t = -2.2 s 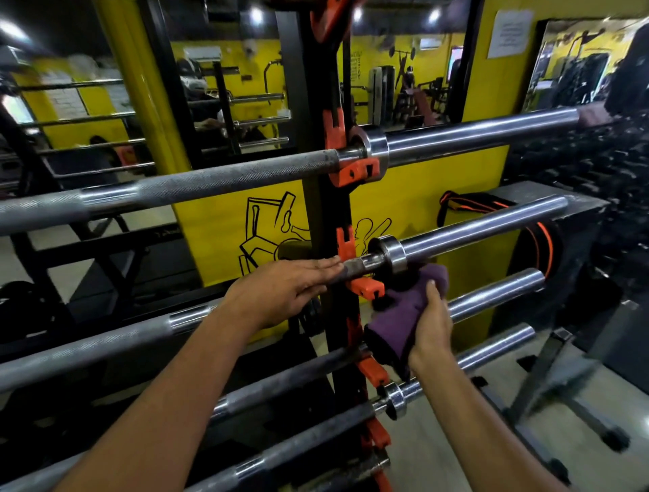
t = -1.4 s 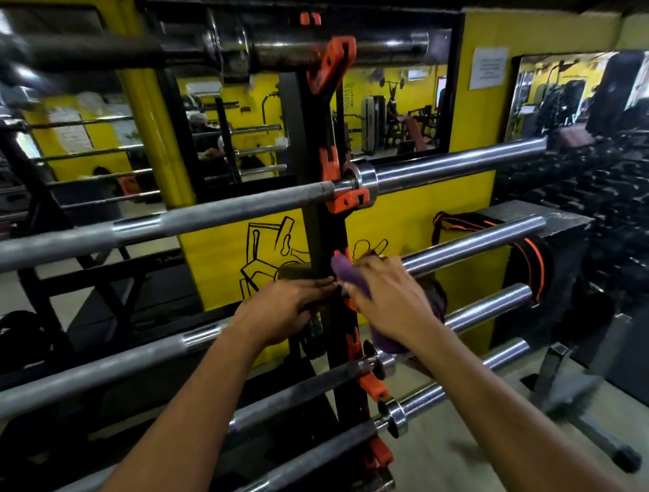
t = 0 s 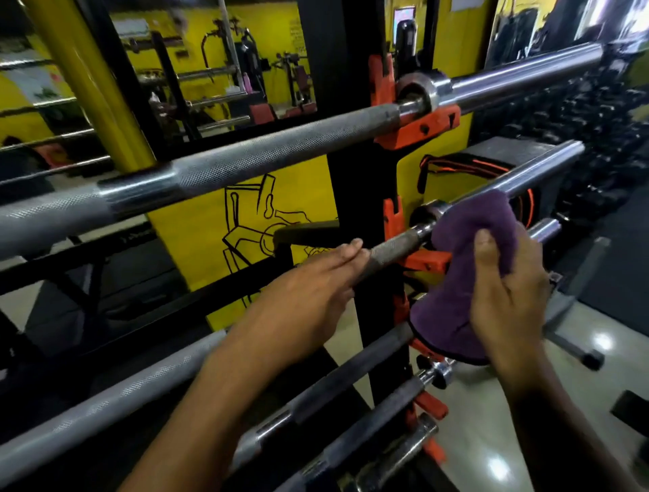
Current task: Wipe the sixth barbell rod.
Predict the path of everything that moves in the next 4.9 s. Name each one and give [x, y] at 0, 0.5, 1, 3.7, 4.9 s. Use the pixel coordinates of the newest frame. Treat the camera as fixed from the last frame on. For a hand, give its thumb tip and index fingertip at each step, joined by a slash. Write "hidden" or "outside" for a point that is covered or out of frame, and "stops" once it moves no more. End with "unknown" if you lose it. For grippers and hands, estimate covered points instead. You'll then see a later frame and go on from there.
purple and black cloth: [462, 276] [320, 319] [317, 305] [326, 306] [274, 354]
left hand: [357, 285]/[375, 236] [244, 356]/[284, 307] [193, 377]/[224, 334] [177, 377]/[210, 335] [168, 390]/[176, 342]
right hand: [483, 233]/[480, 230] [304, 297]/[321, 264] [298, 274]/[316, 269] [334, 272]/[317, 289] [259, 390]/[256, 348]

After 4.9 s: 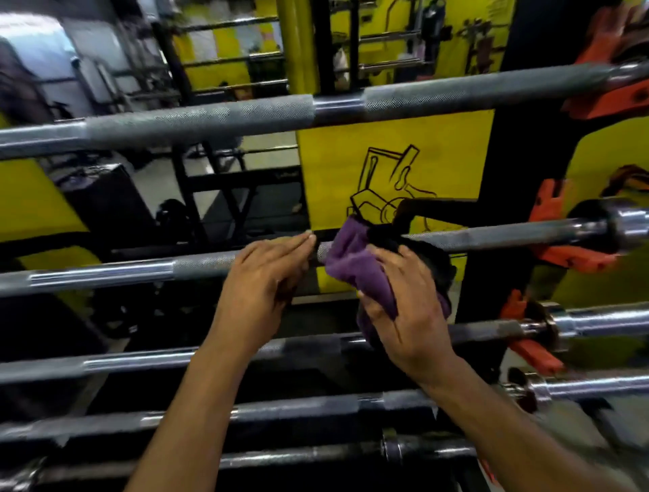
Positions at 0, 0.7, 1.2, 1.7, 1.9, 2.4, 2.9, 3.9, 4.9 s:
purple and black cloth: [380, 276] [395, 323] [357, 241] [240, 259] [263, 259] [233, 259] [311, 252] [108, 273] [95, 277]
left hand: [299, 267]/[313, 238] [302, 263]/[308, 235] [78, 251]/[54, 243] [51, 261]/[26, 250] [53, 263]/[20, 250] [46, 267]/[18, 255] [47, 267]/[5, 265] outside outside
right hand: [362, 293]/[366, 268] [425, 259]/[404, 276] [309, 280]/[288, 231] [188, 288]/[189, 247] [212, 285]/[190, 231] [177, 286]/[170, 238] [237, 274]/[233, 224] [37, 295]/[26, 251] [18, 291]/[40, 254]

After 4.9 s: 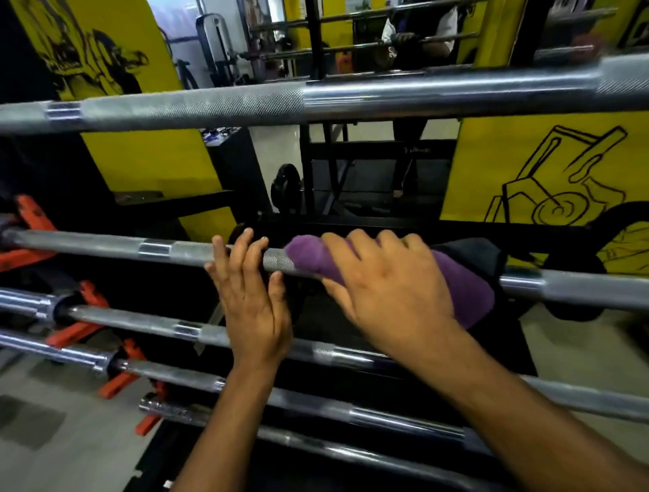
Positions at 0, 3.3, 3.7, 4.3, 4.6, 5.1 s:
purple and black cloth: [411, 274] hidden hidden hidden [483, 280] [481, 282]
left hand: [272, 269]/[260, 240] [389, 283]/[440, 247] [384, 282]/[436, 252] [329, 282]/[377, 258] [249, 271]/[292, 245] [247, 271]/[292, 244]

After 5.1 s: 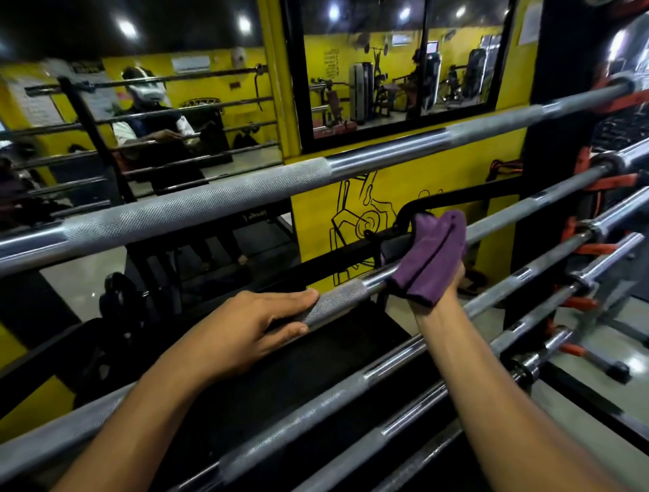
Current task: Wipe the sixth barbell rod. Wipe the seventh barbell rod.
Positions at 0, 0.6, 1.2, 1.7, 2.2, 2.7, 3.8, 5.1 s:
purple and black cloth: [429, 257] [428, 264] [380, 294] [261, 354] [344, 312] [202, 381] [206, 452] hidden
left hand: [308, 327]/[320, 289] [309, 327]/[317, 290] [221, 356]/[229, 323] [86, 412]/[83, 372] [79, 418]/[78, 376] [61, 428]/[61, 383] [109, 465]/[84, 406] unknown
right hand: [446, 250]/[432, 249] [441, 259]/[422, 263] [363, 293]/[369, 251] [207, 349]/[236, 324] [319, 294]/[330, 281] [181, 404]/[180, 348] [220, 487]/[195, 449] unknown

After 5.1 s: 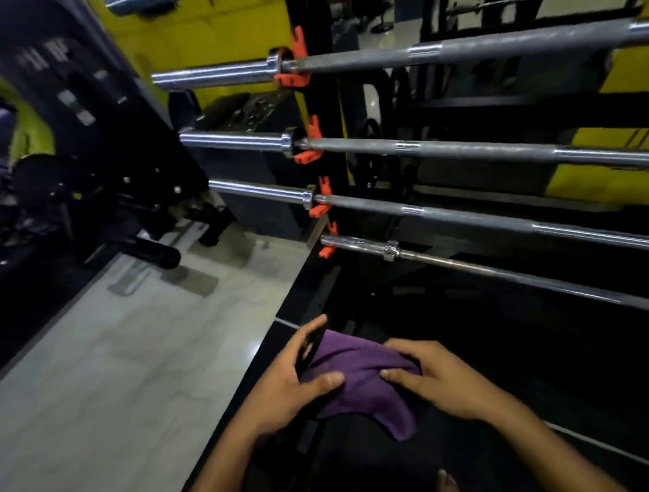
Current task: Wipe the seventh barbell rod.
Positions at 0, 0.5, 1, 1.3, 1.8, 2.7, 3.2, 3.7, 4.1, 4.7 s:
purple and black cloth: [357, 377] [154, 452] [192, 418] [215, 374] [191, 273] [297, 200] [491, 110] [522, 36] [506, 63] [465, 72]
left hand: [342, 376]/[334, 325] [158, 435]/[161, 411] outside/[194, 436] [156, 370]/[169, 346] [160, 246]/[169, 233] [256, 104]/[283, 74] [358, 70]/[385, 54] [359, 69]/[383, 46] [355, 71]/[378, 44] [355, 68]/[378, 42]
right hand: [379, 368]/[373, 366] [185, 425]/[194, 416] [204, 388]/[211, 388] [220, 351]/[231, 344] [207, 252]/[206, 249] [315, 184]/[322, 178] [517, 110]/[517, 97] [566, 27]/[538, 19] [557, 20]/[551, 34] [496, 38]/[516, 56]

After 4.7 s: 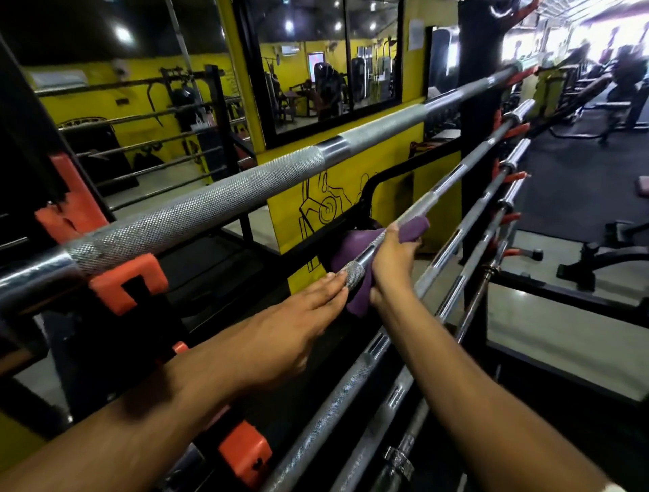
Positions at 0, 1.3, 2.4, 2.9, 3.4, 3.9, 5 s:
purple and black cloth: [367, 259] [334, 289] [380, 266] [300, 355] [342, 286] [326, 304] [322, 274]
left hand: [315, 324]/[353, 277] [276, 348]/[308, 321] [196, 410]/[219, 349] [115, 476]/[172, 384] [117, 482]/[173, 392] [126, 478]/[174, 390] [130, 474]/[177, 394]
right hand: [396, 225]/[401, 231] [375, 260]/[354, 263] [351, 291]/[349, 255] [220, 422]/[192, 382] [312, 295]/[316, 276] [315, 297]/[311, 275] [371, 270]/[344, 263]

